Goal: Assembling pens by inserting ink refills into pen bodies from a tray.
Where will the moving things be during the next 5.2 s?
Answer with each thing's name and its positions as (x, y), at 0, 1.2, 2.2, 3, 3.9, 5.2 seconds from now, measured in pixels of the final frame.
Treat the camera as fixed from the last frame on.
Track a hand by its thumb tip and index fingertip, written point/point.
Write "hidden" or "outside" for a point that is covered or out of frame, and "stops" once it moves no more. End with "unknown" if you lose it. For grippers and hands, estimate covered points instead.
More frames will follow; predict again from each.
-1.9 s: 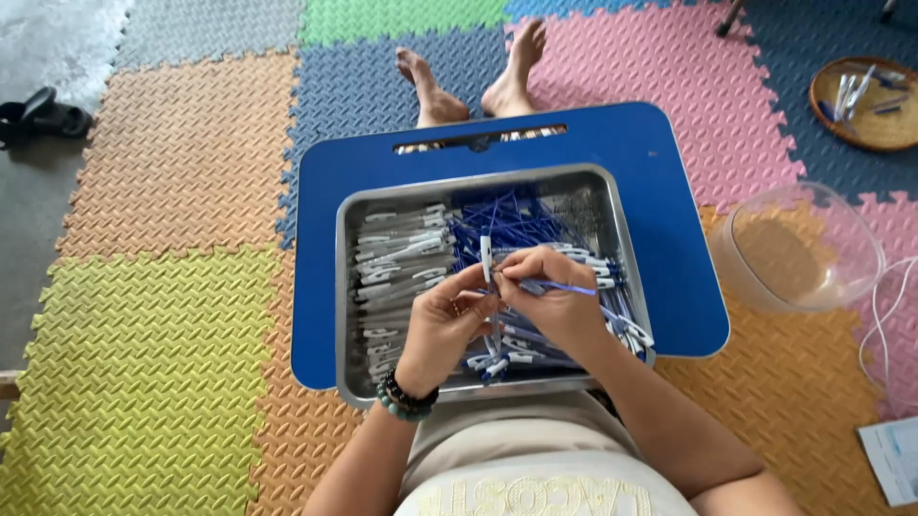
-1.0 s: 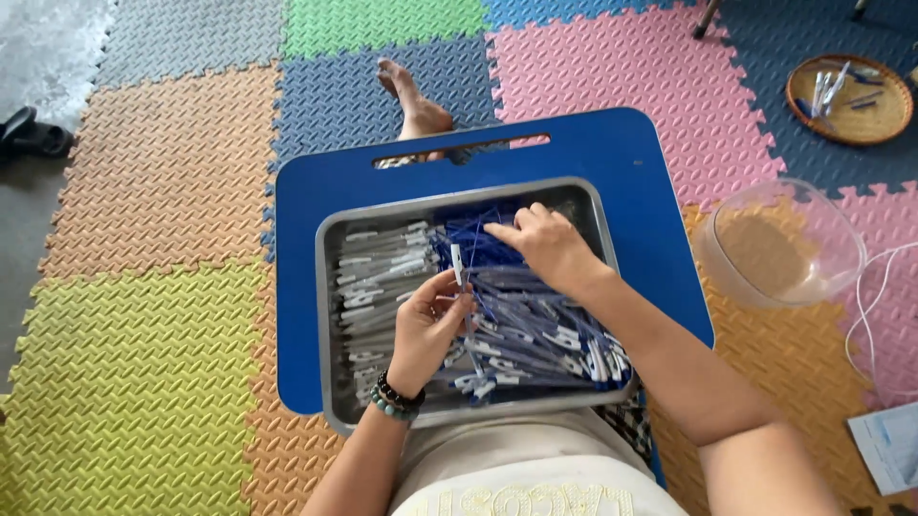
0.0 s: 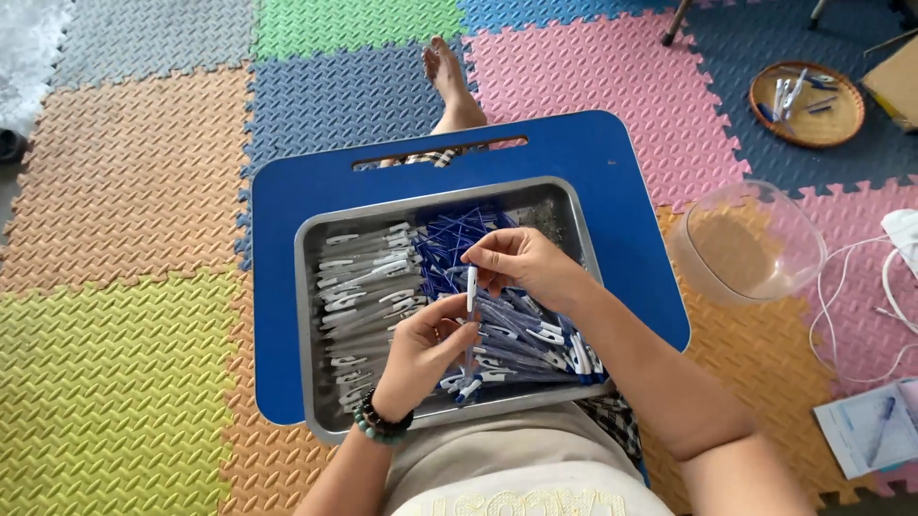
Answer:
clear pen body with white clip: (470, 315) (454, 336) (413, 333) (363, 272) hidden hidden
blue ink refill: hidden (494, 224) (468, 280) (576, 188) (575, 188) (513, 252)
left hand: (476, 328)/(473, 295) (453, 338)/(460, 311) (415, 317)/(427, 313) (368, 285)/(371, 276) (569, 314)/(580, 316) (467, 287)/(453, 251)
right hand: (472, 249)/(470, 258) (509, 195)/(497, 198) (476, 276)/(454, 273) (573, 185)/(564, 189) (572, 188)/(566, 192) (475, 268)/(485, 257)

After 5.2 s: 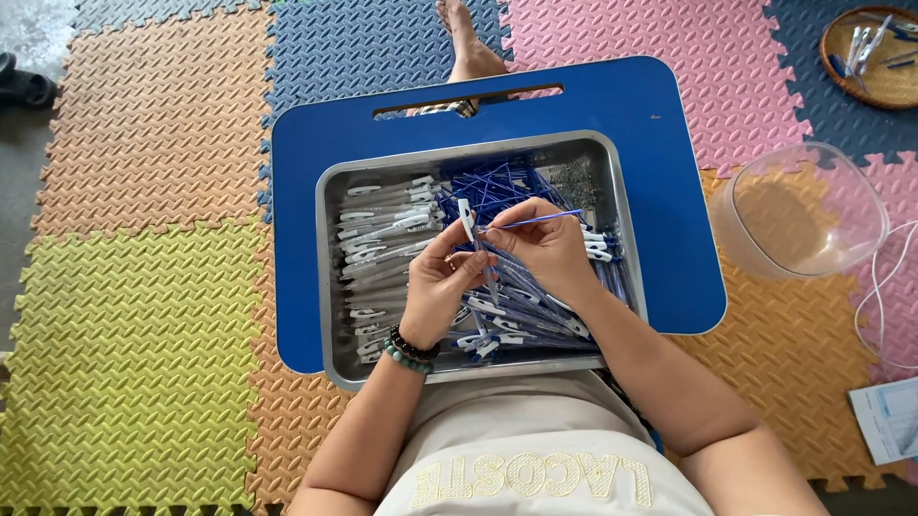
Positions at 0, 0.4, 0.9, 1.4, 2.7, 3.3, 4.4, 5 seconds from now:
clear pen body with white clip: (479, 249) (483, 253) (487, 255) (482, 254) (480, 291) (452, 287) (408, 230) hidden
blue ink refill: (531, 221) (536, 230) (529, 248) (537, 239) hidden hidden hidden hidden
blue ink refill: hidden hidden hidden hidden (529, 189) (479, 240) (545, 181) (577, 162)
left hand: (480, 256)/(467, 217) (485, 261)/(470, 222) (490, 261)/(474, 221) (483, 261)/(472, 225) (480, 295)/(483, 254) (449, 268)/(467, 254) (412, 235)/(386, 183) (476, 288)/(477, 285)
right hand: (489, 236)/(501, 225) (488, 240)/(502, 231) (487, 242)/(498, 239) (486, 241)/(501, 236) (544, 157)/(534, 161) (485, 238)/(474, 254) (548, 174)/(544, 177) (570, 176)/(569, 174)

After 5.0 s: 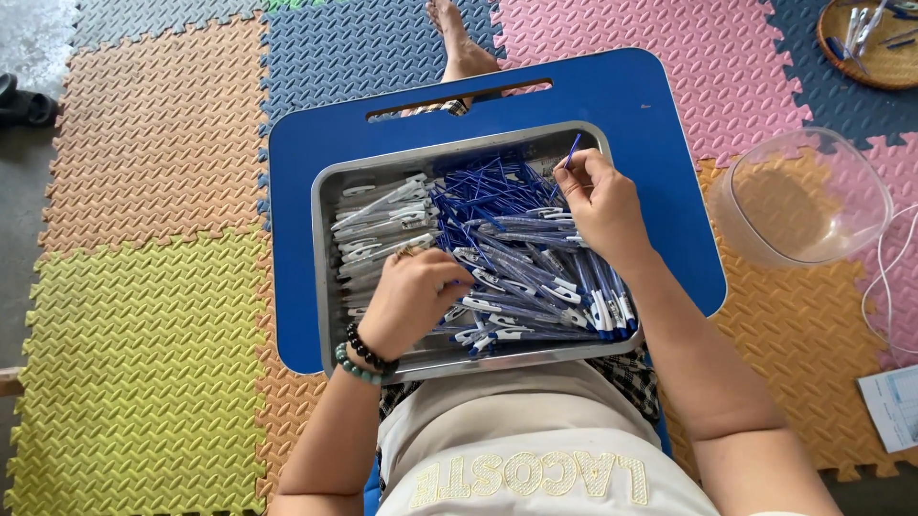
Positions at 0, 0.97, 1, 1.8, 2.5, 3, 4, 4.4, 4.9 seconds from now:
clear pen body with white clip: hidden (468, 274) (470, 274) (473, 275) (474, 272) (473, 288) (455, 299) (443, 316) (442, 318)
blue ink refill: (568, 159) (526, 216) (524, 216) (521, 247) (511, 269) hidden hidden hidden hidden
blue ink refill: hidden hidden hidden hidden hidden hidden (472, 247) (485, 241) (503, 225)
left hand: (472, 289)/(474, 286) (438, 232)/(450, 214) (441, 232)/(454, 214) (453, 237)/(463, 213) (456, 243)/(455, 214) (461, 252)/(468, 232) (450, 259)/(467, 242) (445, 267)/(463, 255) (449, 270)/(466, 255)
right hand: (561, 173)/(560, 172) (497, 232)/(505, 223) (494, 233)/(503, 224) (479, 267)/(486, 257) (471, 264)/(477, 268) (490, 210)/(481, 226) (487, 216)/(462, 226) (501, 214)/(481, 224) (504, 220)/(495, 221)

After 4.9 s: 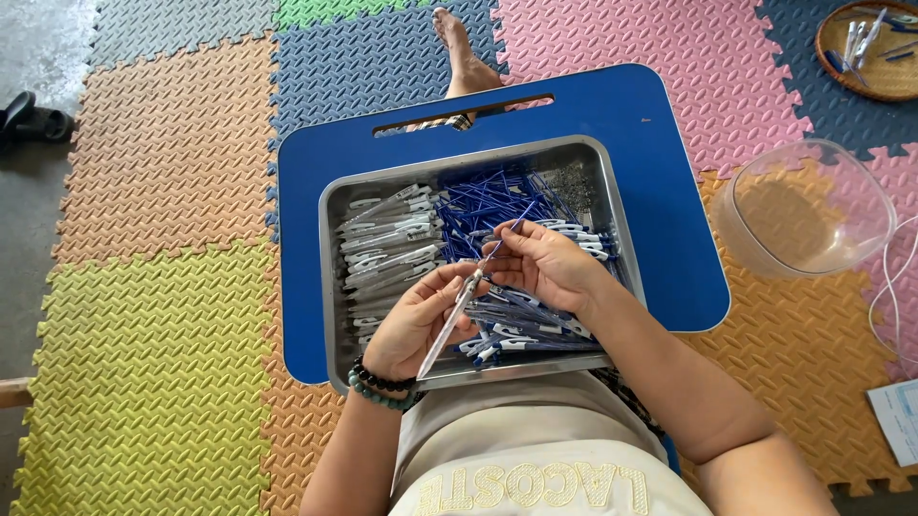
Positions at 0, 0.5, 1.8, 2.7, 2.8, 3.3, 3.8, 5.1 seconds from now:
clear pen body with white clip: (448, 325) (371, 254) stops
clear pen body with white clip: hidden hidden (479, 286) (482, 272) (482, 272) (474, 273) (478, 285) (471, 311)
blue ink refill: (508, 234) (610, 154) (528, 220) (529, 252) (525, 253) hidden hidden hidden
left hand: (454, 278)/(471, 263) (401, 252)/(412, 242) (484, 282)/(459, 215) (483, 268)/(474, 221) (480, 269)/(470, 225) (472, 266)/(465, 227) (479, 280)/(477, 242) (473, 289)/(481, 252)
right hand: (509, 228)/(500, 230) (595, 156)/(591, 154) (492, 245)/(499, 235) (483, 262)/(496, 255) (481, 261)/(494, 255) (521, 223)/(516, 185) (479, 223)/(486, 232) (510, 203)/(492, 213)

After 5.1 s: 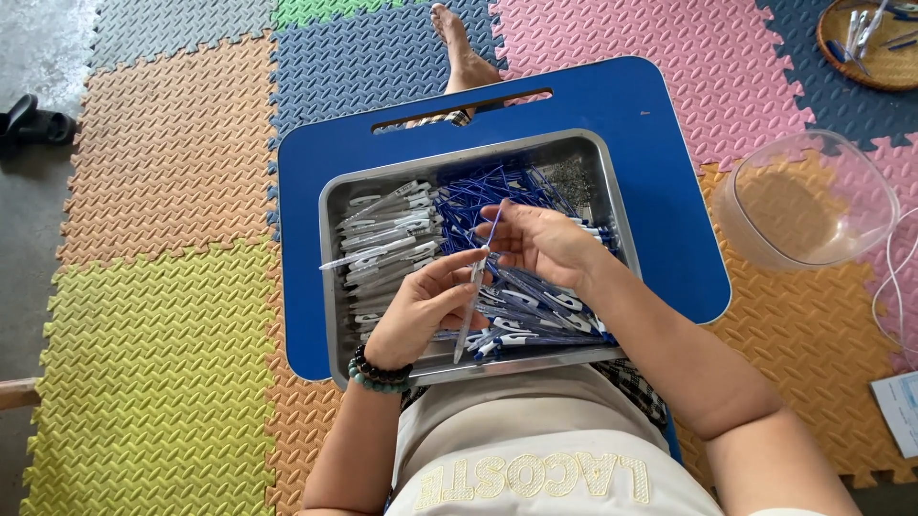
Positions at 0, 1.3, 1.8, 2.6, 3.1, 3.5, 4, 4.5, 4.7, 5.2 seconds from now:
clear pen body with white clip: (469, 308) (374, 242) hidden hidden hidden hidden hidden hidden hidden hidden
clear pen body with white clip: hidden hidden hidden hidden (484, 297) (446, 291) (478, 262) stops
blue ink refill: (493, 228) (531, 206) (579, 141) (575, 142) (575, 146) (565, 155) (516, 209) (517, 232) (516, 239) (529, 201)
left hand: (471, 286)/(479, 250) (380, 235)/(380, 223) (418, 245)/(414, 208) (462, 285)/(460, 276) (467, 309)/(485, 315) (468, 304)/(480, 301) (481, 262)/(471, 223) (485, 264)/(472, 224) stops
right hand: (507, 200)/(490, 210) (538, 189)/(532, 198) (580, 129)/(572, 141) (580, 130)/(571, 142) (578, 135)/(569, 147) (571, 138)/(558, 157) (487, 230)/(492, 221) (481, 246)/(489, 240) (481, 250)/(492, 244) (516, 225)/(510, 166)

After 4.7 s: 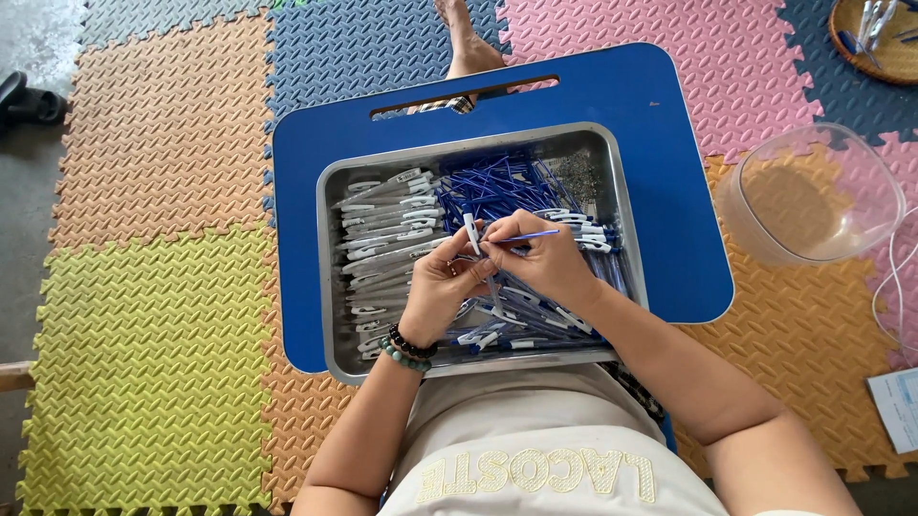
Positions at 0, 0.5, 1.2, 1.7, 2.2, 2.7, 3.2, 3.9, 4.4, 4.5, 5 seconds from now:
clear pen body with white clip: (482, 261) (485, 265) (493, 279) (486, 296) (472, 294) (450, 285) (439, 292) hidden hidden hidden hidden
blue ink refill: (521, 238) (535, 198) hidden hidden hidden hidden hidden hidden hidden hidden hidden
blue ink refill: hidden hidden hidden (532, 198) (499, 212) (499, 229) (496, 235) (572, 156) (590, 144) stops
left hand: (487, 263)/(473, 222) (491, 264)/(477, 224) (501, 282)/(494, 243) (495, 297)/(496, 256) (480, 285)/(475, 243) (451, 264)/(464, 264) (445, 273)/(456, 273) (423, 236)/(433, 217) (441, 323)/(441, 314) (444, 337)/(446, 323) (410, 334)/(431, 325)
right hand: (485, 248)/(496, 242) (520, 222)/(515, 162) (498, 209)/(501, 219) (583, 154)/(568, 151) (492, 222)/(484, 228) (502, 221)/(497, 234) (497, 228)/(494, 240) (562, 164)/(567, 164) (579, 151)/(579, 156) (579, 153)/(578, 156) (571, 158)/(575, 161)

